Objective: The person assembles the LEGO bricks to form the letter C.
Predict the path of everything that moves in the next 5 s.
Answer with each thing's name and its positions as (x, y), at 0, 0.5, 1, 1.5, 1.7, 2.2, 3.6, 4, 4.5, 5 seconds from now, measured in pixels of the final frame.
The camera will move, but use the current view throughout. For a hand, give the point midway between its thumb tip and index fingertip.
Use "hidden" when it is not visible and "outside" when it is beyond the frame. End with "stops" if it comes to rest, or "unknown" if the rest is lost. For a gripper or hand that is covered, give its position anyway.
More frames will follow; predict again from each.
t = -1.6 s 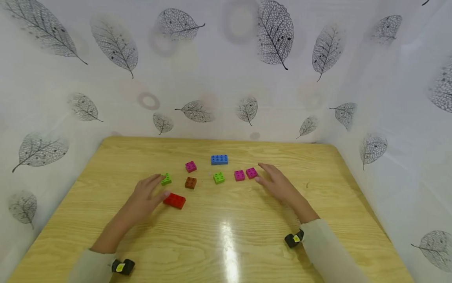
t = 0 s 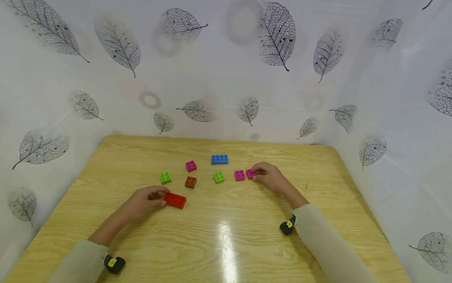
long red brick: (175, 200) (177, 200) (182, 202) (192, 206) (197, 206) (208, 207) (225, 206) stops
square pink brick: (251, 174) (252, 175) (252, 179) (251, 185) (250, 187) (243, 195) (237, 202) stops
left hand: (167, 197) (170, 198) (174, 201) (185, 205) (190, 205) (201, 207) (220, 205) stops
right hand: (252, 175) (252, 177) (253, 180) (252, 186) (251, 189) (245, 197) (237, 207) stops

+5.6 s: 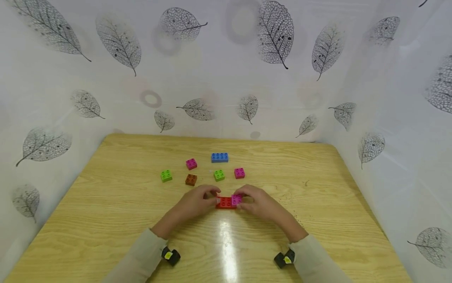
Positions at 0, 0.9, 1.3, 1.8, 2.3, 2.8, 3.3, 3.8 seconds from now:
square lime green brick: (220, 175) (219, 174) (219, 174) (220, 177) (217, 182) (214, 193) (216, 199) (217, 200)
left hand: (220, 196) (221, 173) (221, 174) (220, 177) (218, 181) (215, 192) (217, 199) (219, 200)

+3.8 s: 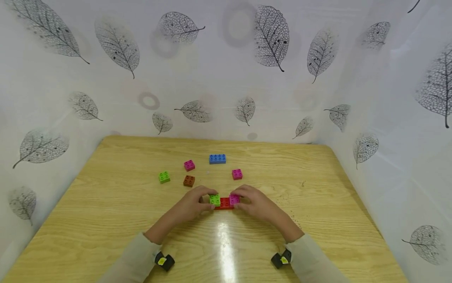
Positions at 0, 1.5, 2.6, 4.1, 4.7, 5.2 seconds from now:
square brown brick: (189, 181) (189, 181) (189, 181) (190, 182) (196, 183) (207, 188)
left hand: (217, 201) (216, 201) (212, 196) (190, 180) (196, 183) (207, 187)

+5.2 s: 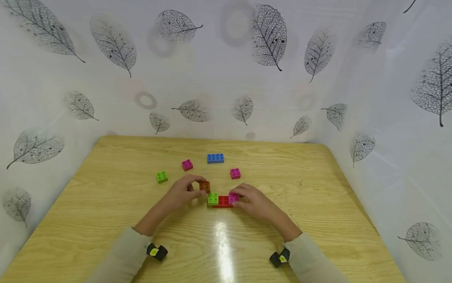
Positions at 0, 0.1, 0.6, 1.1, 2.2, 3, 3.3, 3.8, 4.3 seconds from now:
square brown brick: (205, 187) (208, 189) (212, 193) (213, 195) stops
left hand: (205, 187) (209, 189) (213, 194) (214, 196) (215, 196) (191, 180) (176, 174) (165, 173) (163, 175)

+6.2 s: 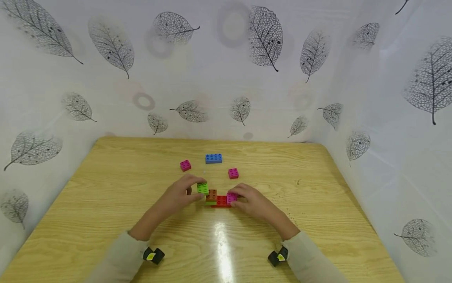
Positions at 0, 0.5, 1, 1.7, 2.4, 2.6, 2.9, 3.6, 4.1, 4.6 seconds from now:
square lime green brick: (203, 189) (210, 190) (211, 192) stops
left hand: (205, 190) (212, 192) (213, 192) (214, 193) (214, 193) (214, 194) (214, 194) (195, 174) (187, 165) (186, 164)

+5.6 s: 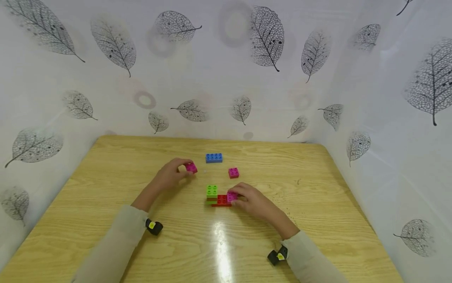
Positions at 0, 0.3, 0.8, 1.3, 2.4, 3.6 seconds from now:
square pink brick: (191, 167) (199, 173) (208, 184) (211, 187) stops
left hand: (192, 168) (199, 173) (209, 186) stops
right hand: (229, 197) (229, 197) (229, 197) (229, 197) (230, 197) (213, 188)

